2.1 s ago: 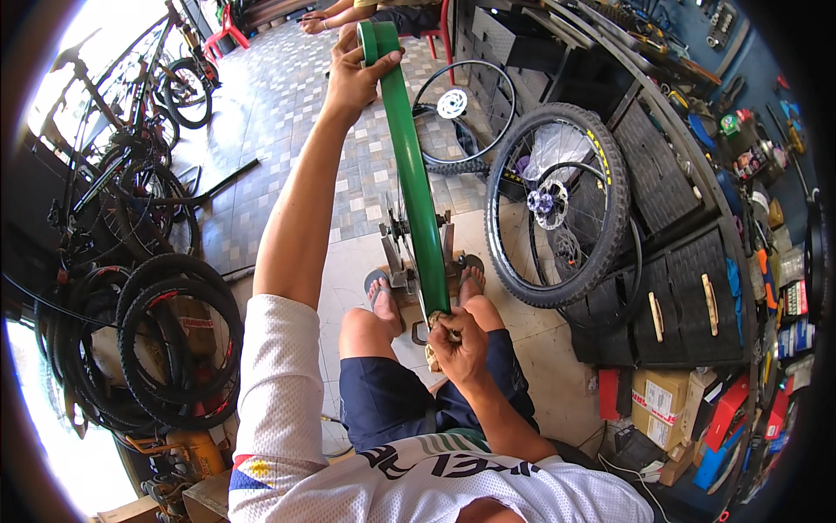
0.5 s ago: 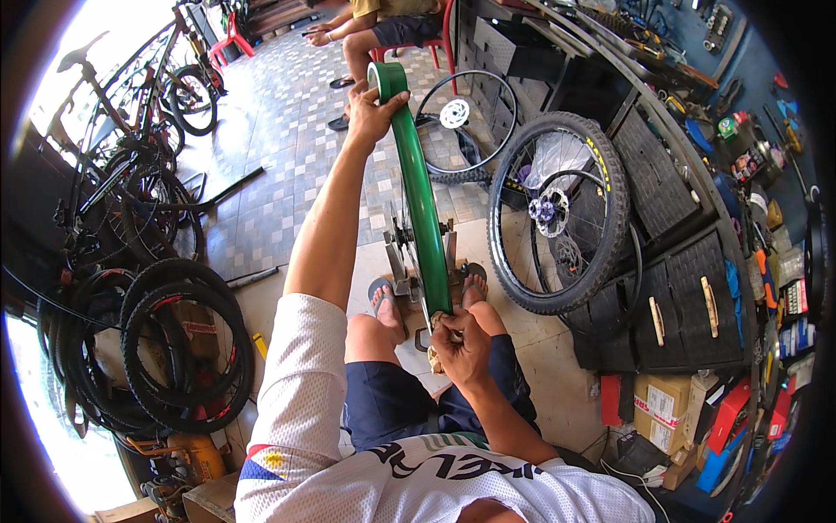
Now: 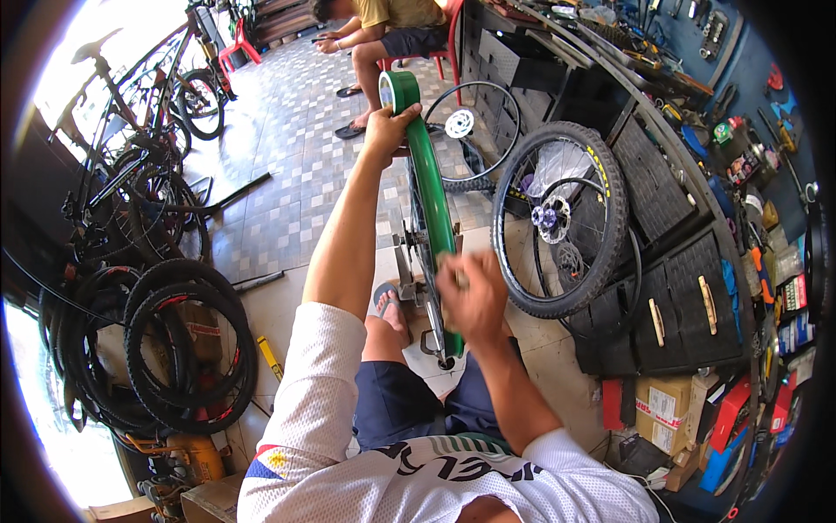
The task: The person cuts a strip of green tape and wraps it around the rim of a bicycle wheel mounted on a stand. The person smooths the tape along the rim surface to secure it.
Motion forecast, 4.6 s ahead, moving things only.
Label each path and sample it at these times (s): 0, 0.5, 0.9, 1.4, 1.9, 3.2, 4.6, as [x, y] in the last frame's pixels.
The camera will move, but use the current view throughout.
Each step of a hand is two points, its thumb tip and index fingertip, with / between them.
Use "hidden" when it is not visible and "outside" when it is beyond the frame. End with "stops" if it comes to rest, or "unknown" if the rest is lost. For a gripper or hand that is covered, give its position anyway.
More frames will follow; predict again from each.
green tape roll: [398, 92] [403, 97] [402, 99] [418, 164] [419, 157] [393, 50] [396, 36]
bicycle wheel with green-taped rim: [426, 237] [432, 240] [431, 242] [431, 273] [436, 251] [434, 237] [432, 233]
small beige rag: [453, 293] [443, 214] [455, 319] [451, 274] [447, 299] [450, 318] [447, 324]
left hand: [421, 106]/[415, 116] [429, 115]/[424, 123] [429, 117]/[423, 125] [443, 202]/[437, 189] [455, 177]/[452, 164] [410, 43]/[409, 42] [415, 50]/[407, 39]
right hand: [442, 267]/[449, 265] [430, 188]/[439, 187] [449, 307]/[456, 305] [441, 234]/[450, 227] [440, 267]/[448, 261] [443, 293]/[454, 289] [444, 306]/[454, 301]

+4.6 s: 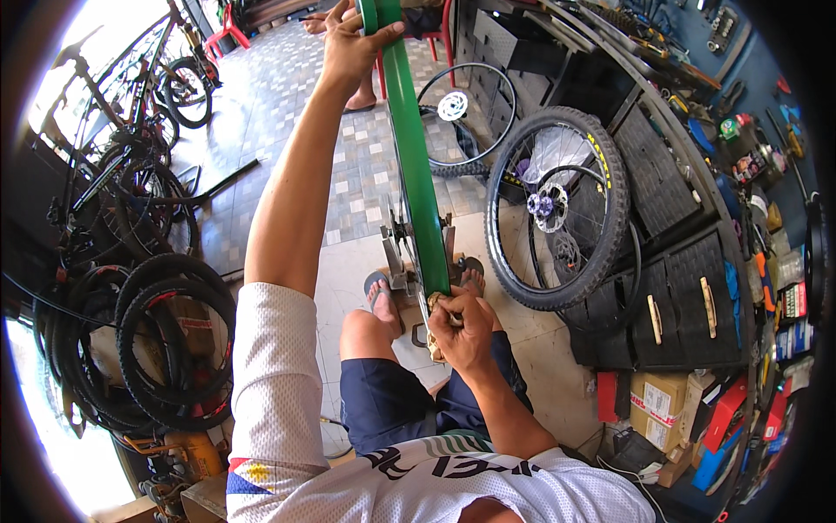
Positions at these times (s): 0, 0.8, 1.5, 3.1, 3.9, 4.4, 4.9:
green tape roll: [379, 13] [385, 44] [385, 66] [380, 84] [384, 84] [398, 159] [387, 161]
bicycle wheel with green-taped rim: [419, 229] [419, 223] [417, 220] [416, 233] [416, 239] [422, 266] [424, 250]
small beige rag: [436, 327] [437, 328] [436, 328] [426, 201] [444, 314] [441, 294] [435, 304]
left hand: [400, 28]/[391, 16] [406, 61]/[397, 48] [406, 82]/[397, 74] [405, 100]/[401, 108] [412, 105]/[407, 108] [431, 196]/[424, 179] [433, 197]/[431, 169]
right hand: [432, 308]/[444, 303] [434, 312]/[446, 309] [433, 312]/[445, 306] [409, 169]/[421, 164] [441, 302]/[447, 302] [427, 257]/[437, 248] [425, 272]/[436, 265]

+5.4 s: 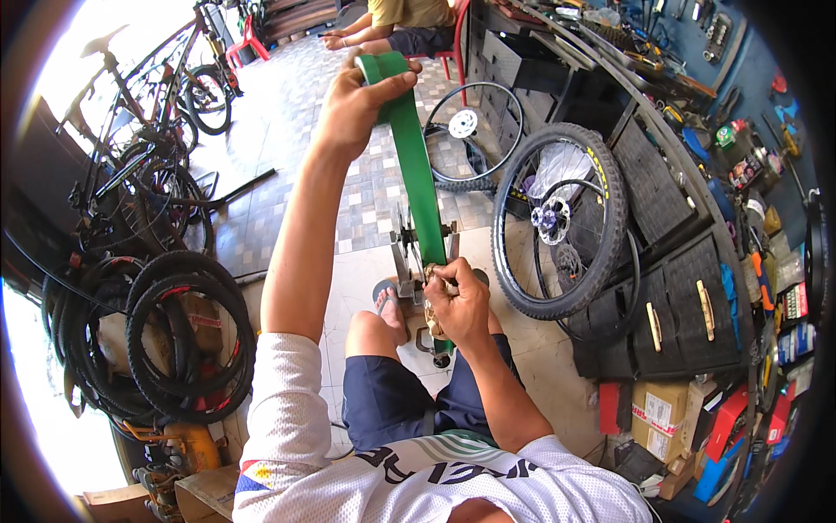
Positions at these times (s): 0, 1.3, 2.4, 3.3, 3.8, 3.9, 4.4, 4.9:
green tape roll: [384, 76] [399, 72] [401, 90] [397, 90] [399, 90] [400, 91] [402, 99] [402, 108]
small beige rag: [434, 301] [437, 309] [436, 308] [434, 309] [440, 300] [443, 274] [435, 208] [441, 275]
left hand: [403, 64]/[406, 66] [417, 88]/[408, 83] [418, 103]/[410, 98] [414, 106]/[403, 103] [419, 107]/[411, 115] [421, 110]/[415, 116] [424, 120]/[419, 122] [425, 133]/[419, 132]
right hand: [430, 278]/[439, 275] [432, 286]/[444, 288] [434, 286]/[445, 286] [433, 286]/[442, 283] [438, 280]/[446, 281] [435, 259]/[443, 257] [422, 177]/[430, 174] [432, 243]/[440, 243]

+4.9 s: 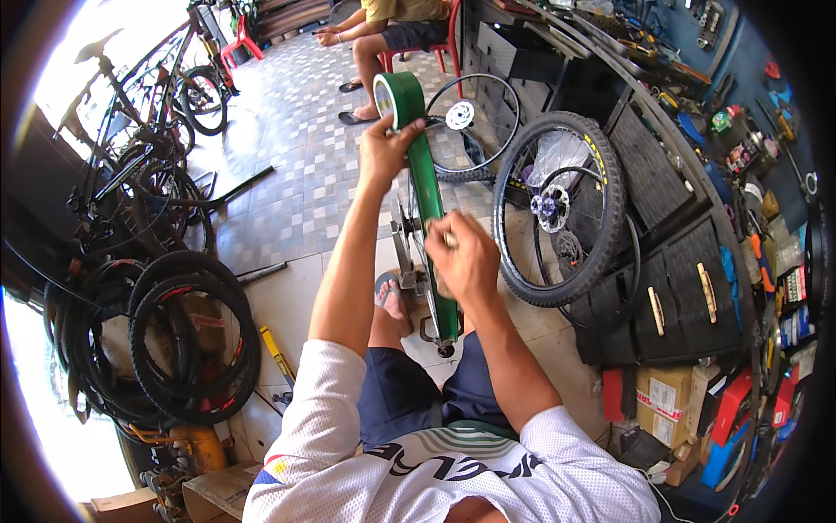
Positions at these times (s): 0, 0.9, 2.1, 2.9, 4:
green tape roll: [398, 99] [414, 141] [380, 25] [390, 50] [394, 65]
small beige rag: [443, 261] [438, 280] [439, 299] stops
left hand: [422, 122]/[416, 123] [427, 139]/[430, 132] [402, 41]/[389, 31] [413, 65]/[398, 59] [417, 75]/[404, 71]
right hand: [433, 230]/[441, 229] [432, 255]/[440, 249] [435, 280]/[446, 278] stops

